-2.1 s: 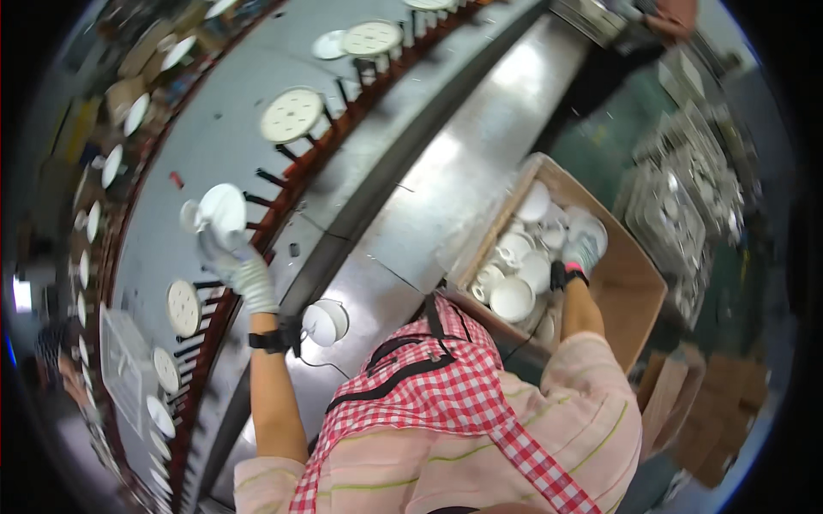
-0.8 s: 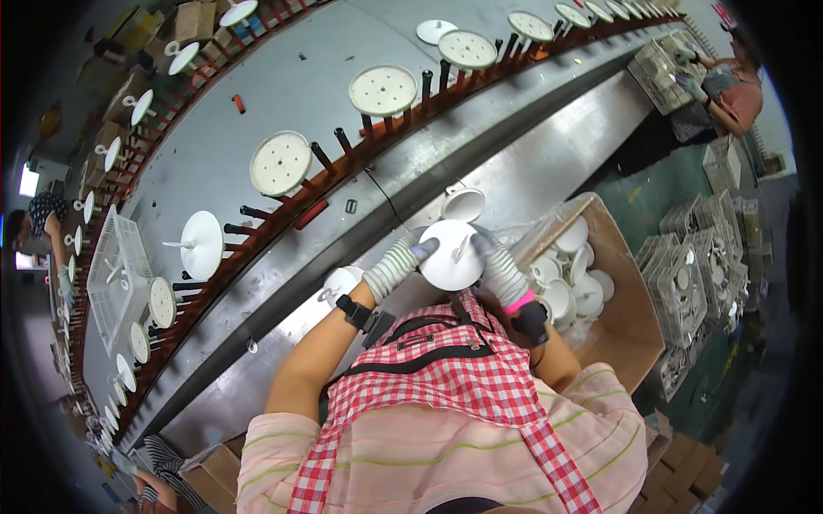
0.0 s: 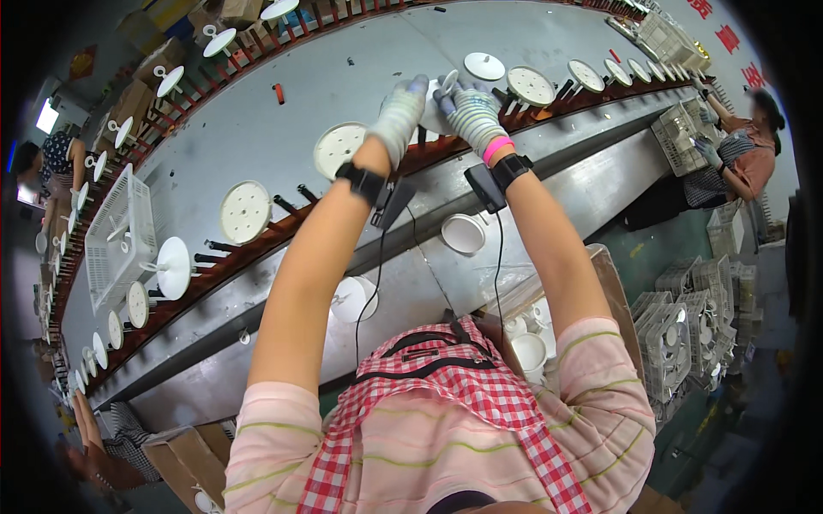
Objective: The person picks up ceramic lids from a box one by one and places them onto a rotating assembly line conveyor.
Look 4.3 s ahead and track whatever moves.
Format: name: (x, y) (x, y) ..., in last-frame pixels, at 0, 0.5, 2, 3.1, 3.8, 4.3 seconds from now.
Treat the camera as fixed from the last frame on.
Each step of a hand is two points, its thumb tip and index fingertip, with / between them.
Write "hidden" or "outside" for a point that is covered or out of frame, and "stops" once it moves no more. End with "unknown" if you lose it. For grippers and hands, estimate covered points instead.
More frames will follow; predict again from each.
white lid with ring handle: (437, 107) (395, 128) (145, 295) stops
white lid with ring handle: (463, 233) (463, 233) (547, 91) (420, 122) (335, 115) (313, 157)
left hand: (422, 79)/(416, 88) (395, 84)/(378, 89) (432, 241)/(428, 202) (421, 102)/(409, 92) (310, 106)/(303, 84) (304, 181)/(275, 147)
right hand: (441, 95)/(448, 79) (393, 83)/(401, 85) (554, 88)/(564, 82) (418, 91)/(423, 88) (555, 277)/(555, 273) (589, 305)/(594, 297)

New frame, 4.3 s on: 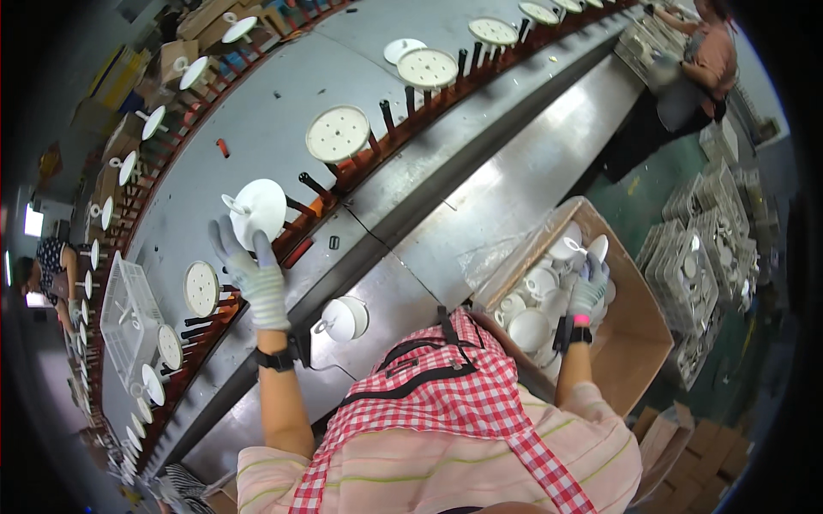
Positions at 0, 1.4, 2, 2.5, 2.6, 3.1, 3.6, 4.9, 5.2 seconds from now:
white lid with ring handle: (257, 212) (165, 365) (165, 365) (165, 365) (165, 365) (165, 365) (165, 365) (165, 365) hidden
white lid with ring handle: (595, 252) (382, 111) (307, 174) (275, 165) (285, 161) (179, 361) stops
white lid with ring handle: hidden hidden hidden hidden hidden (540, 275) (563, 180) (377, 148) (340, 167)
left hand: (264, 228)/(230, 209) (380, 120)/(380, 115) (334, 127)/(322, 116) (247, 159)/(241, 153) (249, 154)/(243, 147) (273, 241)/(241, 226) (275, 274)/(250, 262) (374, 122)/(356, 108) (321, 139)/(317, 133)
right hand: (583, 260)/(587, 250) (413, 86)/(423, 78) (330, 128)/(331, 121) (504, 239)/(503, 255) (557, 249)/(552, 255) (525, 282)/(530, 276) (586, 177)/(585, 171) (362, 117)/(372, 108) (338, 137)/(343, 121)

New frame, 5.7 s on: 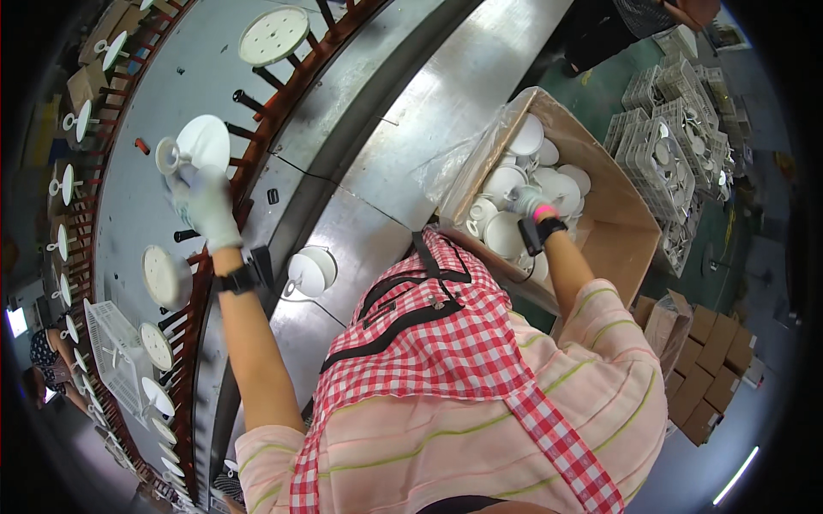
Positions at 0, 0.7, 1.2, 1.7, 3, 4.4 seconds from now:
white lid with ring handle: (202, 148) (193, 234) stops
white lid with ring handle: hidden (460, 7) outside (314, 42) (137, 356) (137, 356)
white lid with ring handle: hidden hidden hidden hidden (570, 188) outside
left hand: (191, 159)/(172, 153) (233, 255)/(215, 245) (256, 277)/(245, 265) (313, 1)/(305, 13) (342, 204)/(343, 194) (334, 239)/(317, 221)
right hand: (508, 195)/(512, 186) (503, 9)/(497, 7) outside outside (553, 192)/(556, 185) outside

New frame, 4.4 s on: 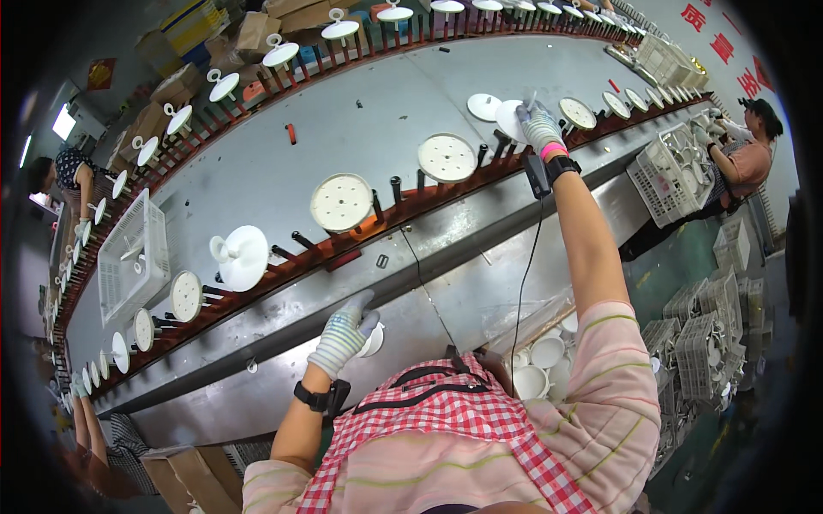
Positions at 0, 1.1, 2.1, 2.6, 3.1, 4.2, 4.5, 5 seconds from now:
white lid with ring handle: (516, 120) (410, 165) (156, 317) stops
white lid with ring handle: hidden hidden (498, 307) (528, 160) (515, 134) (366, 186) (373, 151) (162, 317)
left hand: (377, 310)/(371, 289) (411, 131)/(397, 128) (457, 316)/(469, 285) (428, 282)/(427, 247) (398, 290)/(399, 268) (373, 155)/(365, 156) (376, 175)/(357, 147) (385, 281)/(386, 257)
right hand: (519, 106)/(526, 101) (420, 141)/(424, 132) (517, 309)/(514, 293) (534, 143)/(535, 135) (517, 117)/(526, 105) (384, 173)/(391, 152) (550, 295)/(538, 304) (515, 338)/(520, 337)

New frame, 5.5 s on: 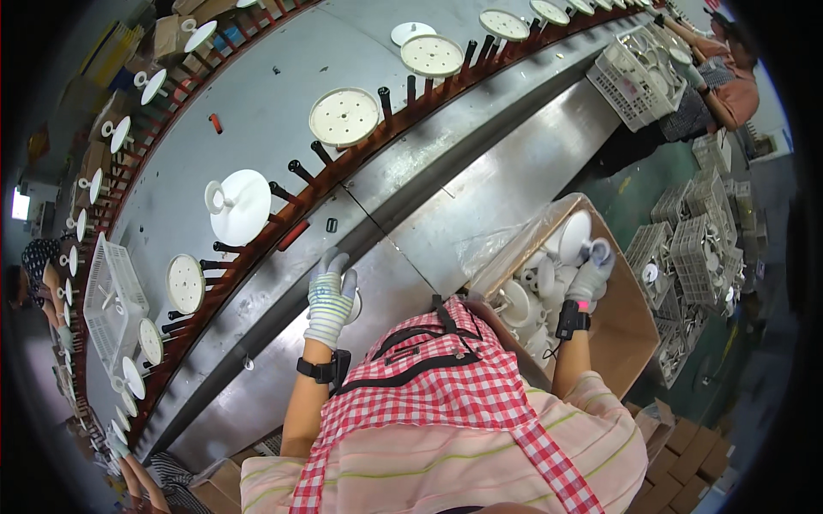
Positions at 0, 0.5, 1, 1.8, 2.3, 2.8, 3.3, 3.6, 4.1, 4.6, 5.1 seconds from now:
white lid with ring handle: (575, 239) (500, 41) (421, 69) (317, 139) (309, 132) (267, 170) (136, 370) stops
white lid with ring handle: hidden hidden hidden hidden hidden hidden (538, 199) (500, 85) (429, 58) (376, 102) (328, 136)
left hand: (350, 270)/(344, 254) (344, 280)/(339, 266) (387, 225)/(389, 205) (329, 84)/(323, 97) (279, 114)/(268, 117) (239, 157)/(222, 156) (252, 239)/(224, 224) (252, 276)/(227, 263) (282, 257)/(273, 238) (368, 82)/(356, 78) (333, 106)/(319, 103)
right hand: (595, 240)/(597, 236) (505, 19)/(512, 18) (446, 61)/(444, 47) (333, 102)/(341, 97) (447, 192)/(442, 203) (503, 294)/(509, 289) (571, 186)/(564, 183) (538, 66)/(530, 65) (436, 32)/(445, 25) (375, 67)/(382, 66) (331, 90)/(337, 89)

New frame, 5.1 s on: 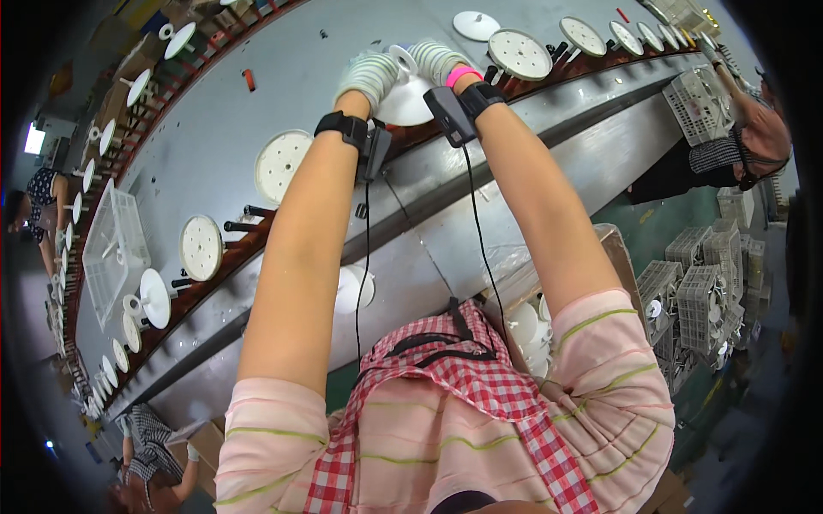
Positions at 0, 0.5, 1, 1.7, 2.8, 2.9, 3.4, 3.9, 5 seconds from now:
white lid with ring handle: (405, 96) (352, 104) (301, 139) (127, 326) stops
white lid with ring handle: hidden hidden hidden (589, 95) (453, 86) (431, 91) (388, 95) (314, 118) (236, 214)
white lid with ring handle: hidden hidden hidden hidden hidden hidden hidden (560, 283) (487, 196)
left hand: (393, 72)/(376, 66) (304, 92)/(298, 77) (254, 122)/(245, 126) (315, 252)/(313, 235) (437, 57)/(419, 51) (423, 65)/(403, 57) (370, 79)/(359, 77) (290, 97)/(287, 92) (484, 216)/(477, 189)
right hand: (392, 55)/(396, 56) (550, 237)/(549, 254) (514, 314)/(513, 304) (607, 84)/(600, 80) (437, 64)/(434, 49) (414, 65)/(416, 51) (415, 77)/(407, 69) (547, 282)/(558, 283) (504, 183)/(504, 153)

